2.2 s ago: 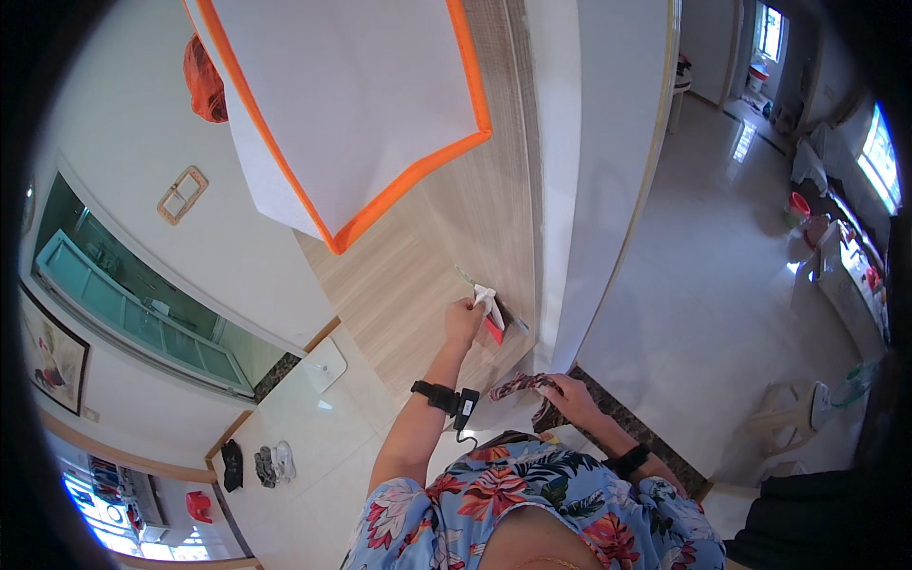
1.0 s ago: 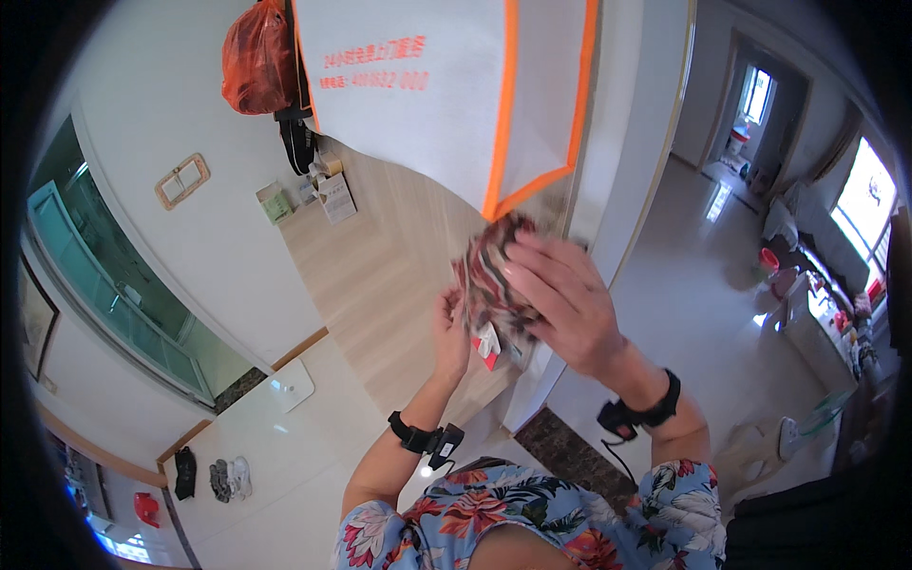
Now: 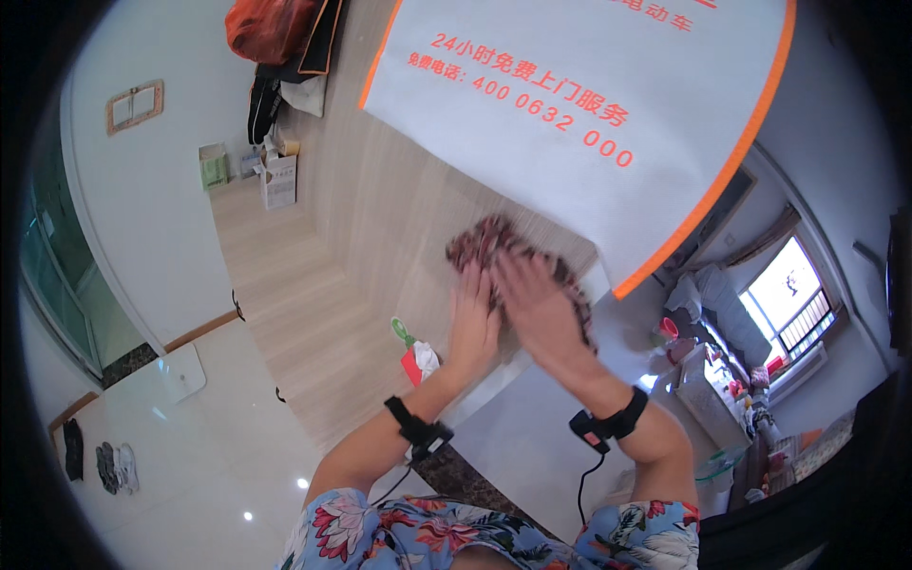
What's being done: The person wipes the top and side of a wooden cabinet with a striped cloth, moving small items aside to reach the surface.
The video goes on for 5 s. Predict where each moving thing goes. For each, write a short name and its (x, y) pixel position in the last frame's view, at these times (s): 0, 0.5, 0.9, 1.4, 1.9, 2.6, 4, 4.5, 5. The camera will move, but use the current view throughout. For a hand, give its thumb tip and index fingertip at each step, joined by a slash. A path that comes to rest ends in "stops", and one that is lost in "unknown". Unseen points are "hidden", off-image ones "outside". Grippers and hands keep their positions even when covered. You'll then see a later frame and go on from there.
striped cloth: (506, 254) (517, 216) (494, 311) (535, 223) (494, 189) (383, 335) (362, 251) (345, 262) (335, 243)
left hand: (497, 313)/(484, 272) (535, 286)/(521, 235) (490, 369)/(482, 327) (528, 292)/(521, 239) (484, 307)/(479, 253) (338, 323)/(343, 302) (310, 165)/(314, 163) (351, 236)/(394, 212) (343, 172)/(359, 169)
right hand: (512, 300)/(501, 264) (547, 274)/(539, 229) (503, 355)/(490, 325) (549, 270)/(539, 227) (518, 212)/(515, 176) (432, 309)/(400, 306) (452, 274)/(452, 264) (350, 243)/(363, 220) (360, 295)/(381, 300)

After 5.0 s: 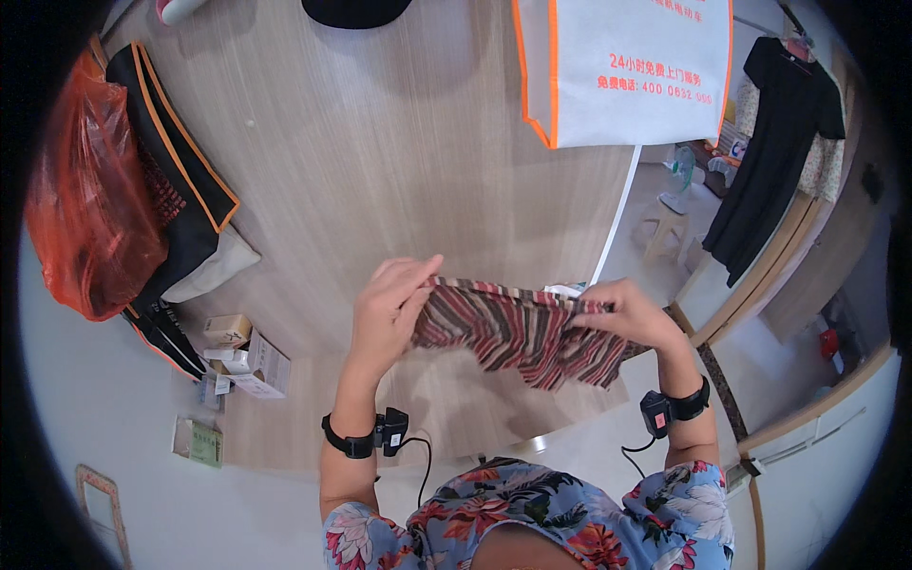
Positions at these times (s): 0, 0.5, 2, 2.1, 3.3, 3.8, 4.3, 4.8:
striped cloth: (517, 331) (509, 313) (558, 302) (559, 303) (551, 290) (541, 282) (498, 187) (485, 199)
left hand: (430, 283)/(442, 261) (422, 272)/(431, 267) (493, 307)/(508, 296) (496, 306)/(511, 295) (504, 304)/(494, 262) (477, 261)/(479, 250) (463, 177)/(449, 153) (474, 220)/(472, 187)
right hand: (577, 327)/(582, 312) (602, 281)/(604, 277) (593, 276)/(591, 268) (594, 272)/(591, 262) (596, 298)/(583, 257) (597, 239)/(596, 230) (542, 169)/(555, 142) (486, 210)/(492, 173)

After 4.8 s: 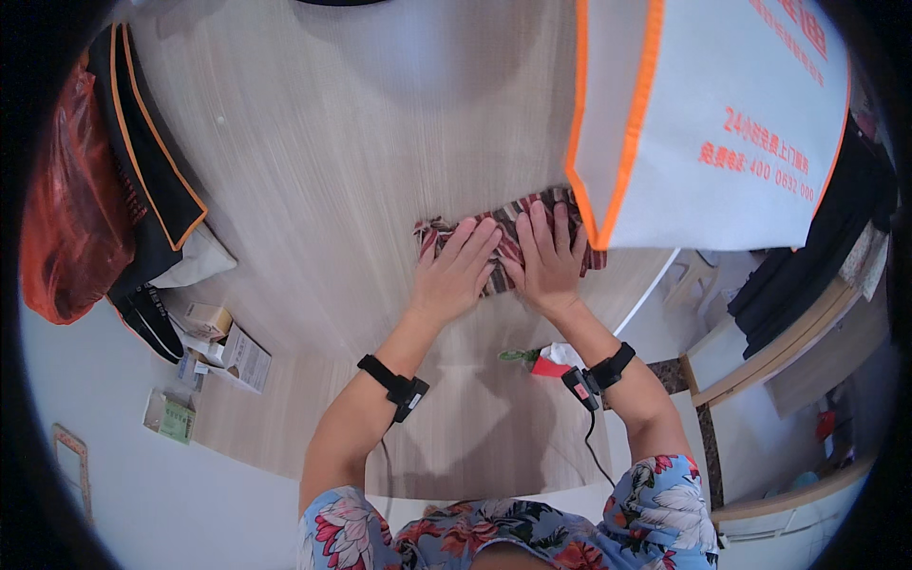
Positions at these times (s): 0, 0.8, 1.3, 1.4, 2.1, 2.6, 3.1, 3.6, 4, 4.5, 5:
striped cloth: (506, 242) (436, 188) (404, 221) (398, 209) (335, 183) (308, 217) (284, 200) (273, 235) (338, 326) (313, 307) (315, 315)
left hand: (488, 264)/(493, 226) (424, 223)/(406, 174) (397, 256)/(371, 211) (391, 246)/(362, 200) (342, 220)/(300, 180) (334, 267)/(285, 243) (333, 276)/(288, 242) (331, 360)/(309, 331) (327, 395)/(313, 374) (338, 412)/(329, 398) (332, 418)/(328, 408)
right hand: (505, 255)/(520, 213) (432, 202)/(427, 148) (403, 234)/(386, 185) (393, 223)/(371, 173) (327, 198)/(299, 152) (292, 237)/(256, 200) (257, 252)/(230, 198) (268, 249)/(243, 215) (336, 336)/(307, 324) (315, 320)/(283, 301) (316, 327)/(290, 314)

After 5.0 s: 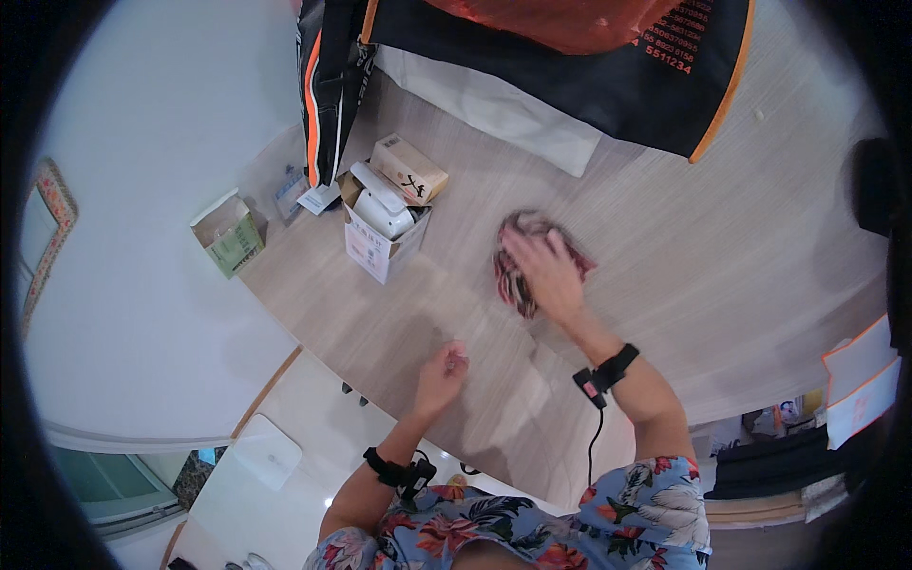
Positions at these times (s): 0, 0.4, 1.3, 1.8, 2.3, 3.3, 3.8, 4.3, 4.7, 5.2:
striped cloth: (536, 262) (487, 267) (467, 266) (538, 318) (531, 318) (595, 340) (676, 305) (705, 340) (694, 369) (742, 366)
left hand: (461, 363)/(461, 348) (439, 348)/(439, 334) (436, 364)/(438, 353) (442, 361)/(443, 351) (435, 364)/(436, 355) (526, 402)/(530, 389) (573, 415)/(575, 402) (588, 427)/(592, 416) (608, 433)/(612, 421) (618, 441)/(625, 430)
right hand: (524, 272)/(508, 240) (483, 280)/(464, 251) (459, 283)/(442, 259) (532, 332)/(512, 310) (524, 328)/(506, 303) (587, 344)/(574, 317) (659, 316)/(668, 278) (696, 347)/(704, 319) (680, 372)/(694, 348) (749, 367)/(772, 348)

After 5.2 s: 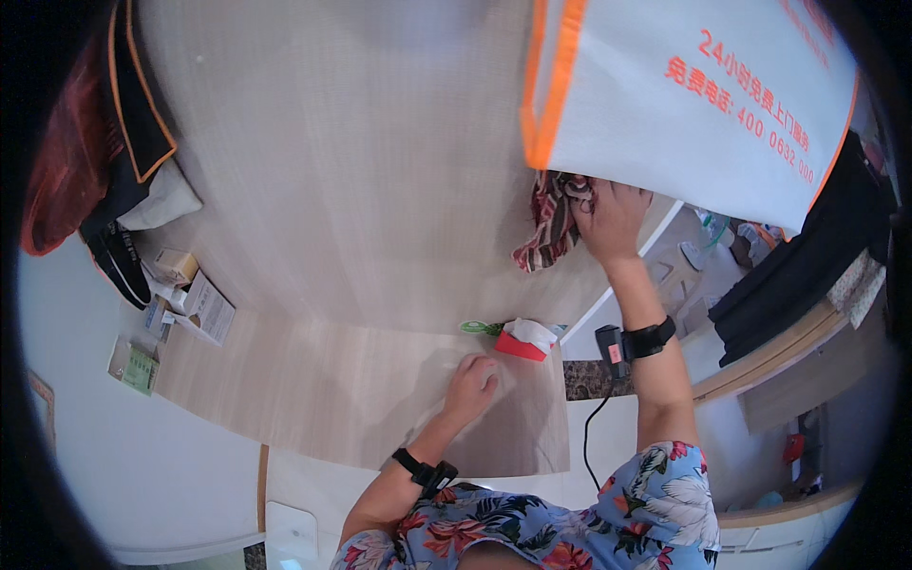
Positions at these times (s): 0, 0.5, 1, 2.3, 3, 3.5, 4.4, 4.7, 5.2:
striped cloth: (556, 214) (576, 277) (577, 272) (528, 333) (532, 336) (514, 330) (497, 311) (480, 338) (471, 324)
red tissue pack: (526, 339) (525, 340) (531, 351) (414, 380) (406, 377) stops
left hand: (491, 380)/(492, 364) (509, 352)/(503, 324) (511, 356)/(512, 335) (404, 389)/(382, 388) (395, 386)/(371, 384) (395, 385)/(372, 385) (399, 386)/(377, 388) stops
right hand: (574, 208)/(582, 164) (573, 281)/(573, 251) (570, 277)/(574, 246) (521, 327)/(560, 317) (530, 331)/(564, 325) (501, 335)/(536, 318) (492, 320)/(502, 301) (463, 346)/(460, 329) (460, 338)/(456, 317)

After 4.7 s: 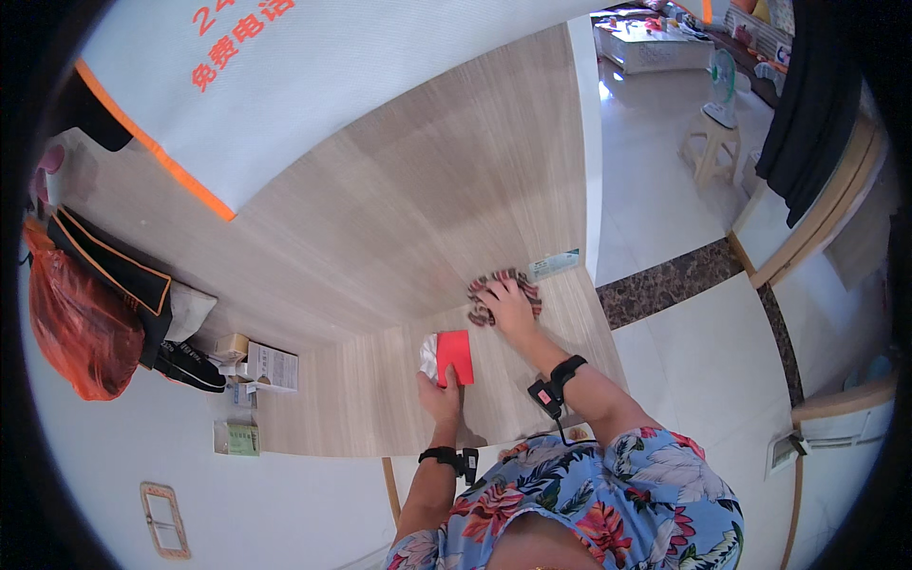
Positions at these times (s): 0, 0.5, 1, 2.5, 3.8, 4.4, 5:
striped cloth: (503, 295) (483, 287) (461, 283) (449, 311) (500, 285) (461, 318) (543, 306)
right hand: (490, 309)/(480, 295) (480, 304)/(465, 286) (462, 302)/(446, 281) (436, 328)/(422, 321) (502, 294)/(487, 286) (459, 337)/(443, 329) (534, 312)/(523, 298)

